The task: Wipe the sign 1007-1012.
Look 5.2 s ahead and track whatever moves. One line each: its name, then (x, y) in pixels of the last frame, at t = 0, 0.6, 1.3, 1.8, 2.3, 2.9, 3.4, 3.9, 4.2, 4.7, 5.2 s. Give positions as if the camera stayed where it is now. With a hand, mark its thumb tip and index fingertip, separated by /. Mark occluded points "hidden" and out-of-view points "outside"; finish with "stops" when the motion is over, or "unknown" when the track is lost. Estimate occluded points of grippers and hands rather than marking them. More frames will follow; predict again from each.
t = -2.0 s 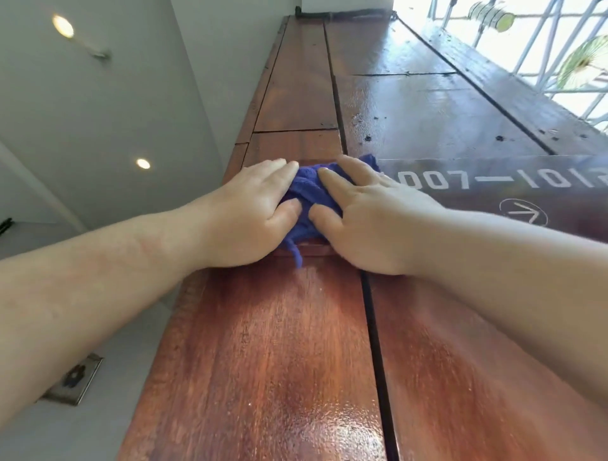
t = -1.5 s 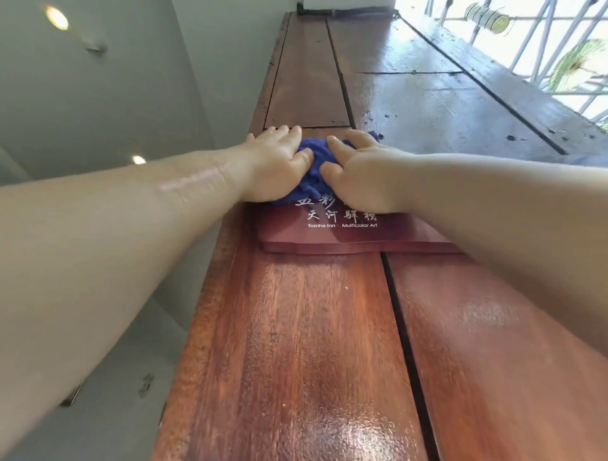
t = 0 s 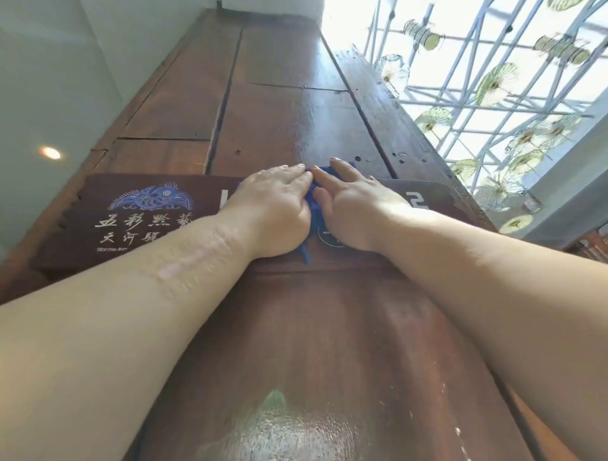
blue towel: (315, 198) (393, 263) (422, 206) (449, 258) (272, 261) (110, 268) (169, 233) (255, 254) (132, 279) (61, 279) (111, 279)
left hand: (306, 195)/(309, 165) (386, 267)/(386, 236) (418, 194)/(413, 165) (442, 264)/(455, 217) (247, 267)/(274, 223) (65, 256)/(125, 201) (152, 217)/(172, 176) (230, 244)/(260, 218) (98, 272)/(144, 238) (49, 281)/(53, 246) (77, 270)/(99, 246)
right hand: (318, 192)/(308, 167) (406, 256)/(388, 220) (423, 185)/(412, 164) (458, 262)/(447, 221) (274, 267)/(290, 217) (120, 244)/(138, 203) (174, 220)/(181, 199) (271, 233)/(267, 219) (156, 269)/(159, 239) (90, 286)/(81, 240) (149, 275)/(133, 239)

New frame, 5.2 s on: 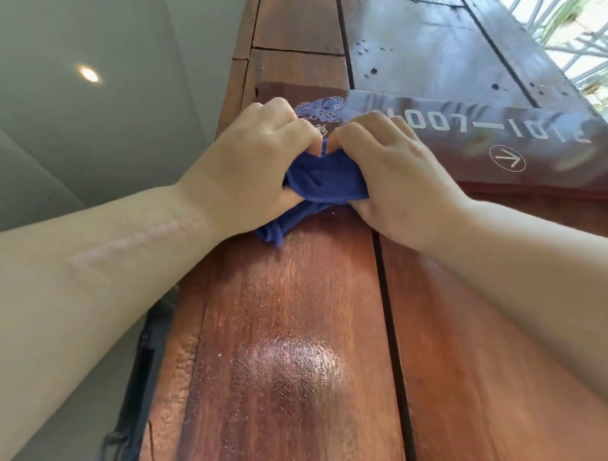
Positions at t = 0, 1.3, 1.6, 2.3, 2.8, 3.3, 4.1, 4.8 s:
blue towel: (320, 185) outside outside (359, 191) (280, 185) (265, 177) (257, 101) (241, 163)
right hand: (350, 185)/(334, 150) outside outside (393, 196)/(379, 160) (309, 189)/(302, 156) (300, 175)/(279, 140) (293, 94)/(264, 71) (258, 132)/(230, 127)

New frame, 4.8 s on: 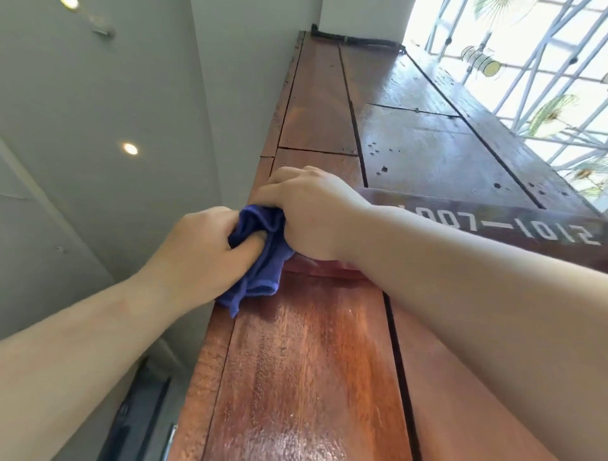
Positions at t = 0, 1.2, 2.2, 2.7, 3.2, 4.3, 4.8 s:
blue towel: (263, 252) (237, 307) (314, 177) (383, 181) (522, 203) (406, 196) (367, 190)
left hand: (259, 230)/(241, 252) (247, 276)/(223, 289) (315, 165)/(303, 191) (380, 168)/(370, 187) (534, 189)/(510, 193) (408, 179)/(398, 180) (353, 177)/(364, 167)
right hand: (282, 225)/(256, 218) (260, 248)/(266, 255) (334, 180)/(333, 180) (411, 188)/(397, 185) (553, 210)/(529, 194) (428, 207)/(421, 186) (397, 191)/(385, 172)

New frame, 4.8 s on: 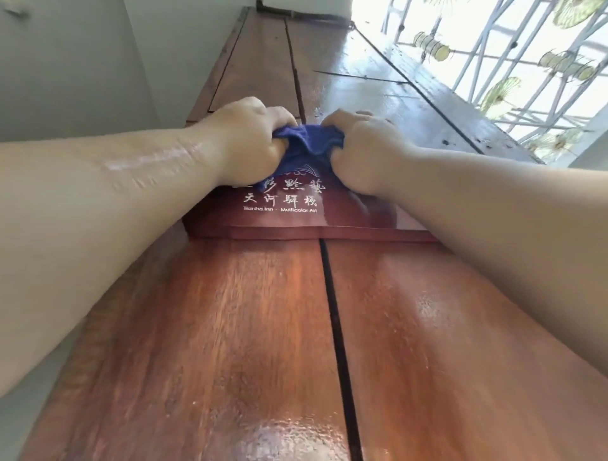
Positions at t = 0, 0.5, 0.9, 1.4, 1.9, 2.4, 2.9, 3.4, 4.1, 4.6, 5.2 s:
blue towel: (307, 149) (474, 172) outside outside outside outside outside (581, 187) (585, 189) outside outside
left hand: (286, 131)/(300, 122) (456, 155)/(468, 142) outside outside outside outside outside outside/(586, 176) (607, 184)/(583, 181) outside outside
right hand: (338, 147)/(325, 129) (521, 175)/(489, 142) outside (585, 197)/(593, 200) outside/(582, 182) outside outside (589, 178)/(567, 171) (579, 177)/(550, 162) outside/(593, 193) outside

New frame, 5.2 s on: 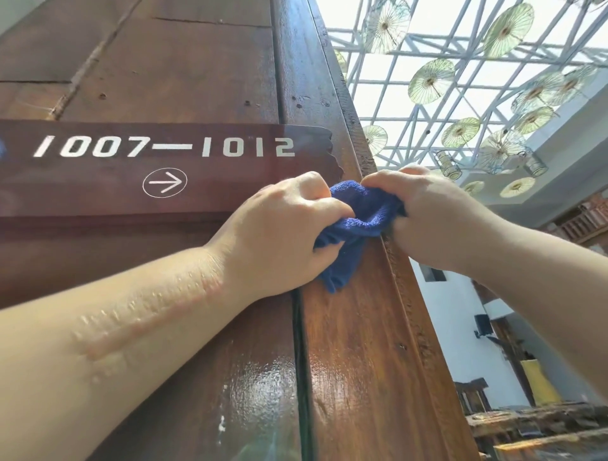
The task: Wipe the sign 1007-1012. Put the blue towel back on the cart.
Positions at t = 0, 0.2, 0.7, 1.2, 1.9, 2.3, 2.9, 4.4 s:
blue towel: (356, 223) (357, 224) (345, 254) hidden hidden hidden hidden hidden
left hand: (332, 237)/(344, 223) (334, 236)/(345, 224) (316, 268)/(333, 250) unknown
right hand: (385, 212)/(350, 186) (387, 212)/(349, 185) (375, 244)/(350, 211) unknown

